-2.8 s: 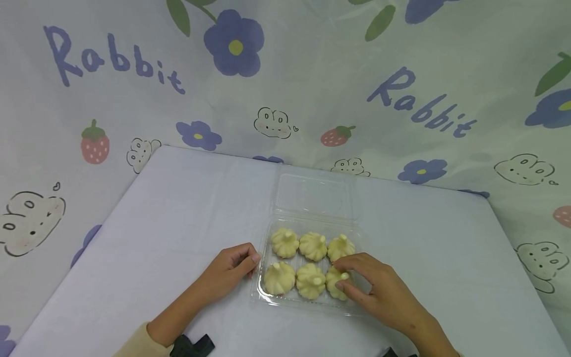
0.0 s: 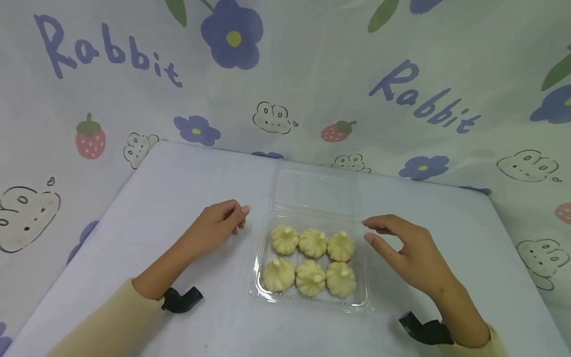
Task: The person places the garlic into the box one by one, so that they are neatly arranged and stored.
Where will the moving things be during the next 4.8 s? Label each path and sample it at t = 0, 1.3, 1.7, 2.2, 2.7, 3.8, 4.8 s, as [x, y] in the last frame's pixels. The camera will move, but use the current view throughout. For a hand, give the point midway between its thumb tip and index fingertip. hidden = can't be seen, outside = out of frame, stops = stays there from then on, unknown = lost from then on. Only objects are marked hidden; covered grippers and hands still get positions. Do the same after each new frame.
clear plastic clamshell box: [312, 245] [312, 243] [312, 243] [312, 242] [313, 244] [316, 245] [316, 259]
left hand: [238, 219] [260, 185] [264, 188] [264, 189] [266, 183] [256, 206] [250, 231]
right hand: [363, 233] [356, 194] [355, 197] [355, 197] [359, 196] [378, 221] [376, 247]

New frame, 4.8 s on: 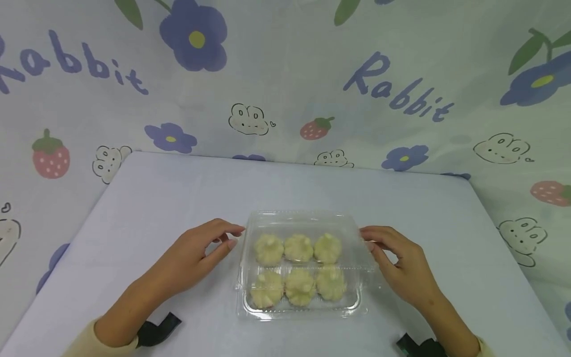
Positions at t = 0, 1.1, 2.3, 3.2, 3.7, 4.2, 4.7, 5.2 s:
left hand: [233, 240] [237, 260] stops
right hand: [362, 244] [356, 267] [359, 293] [366, 313] [360, 302] [357, 294] [365, 322] unknown

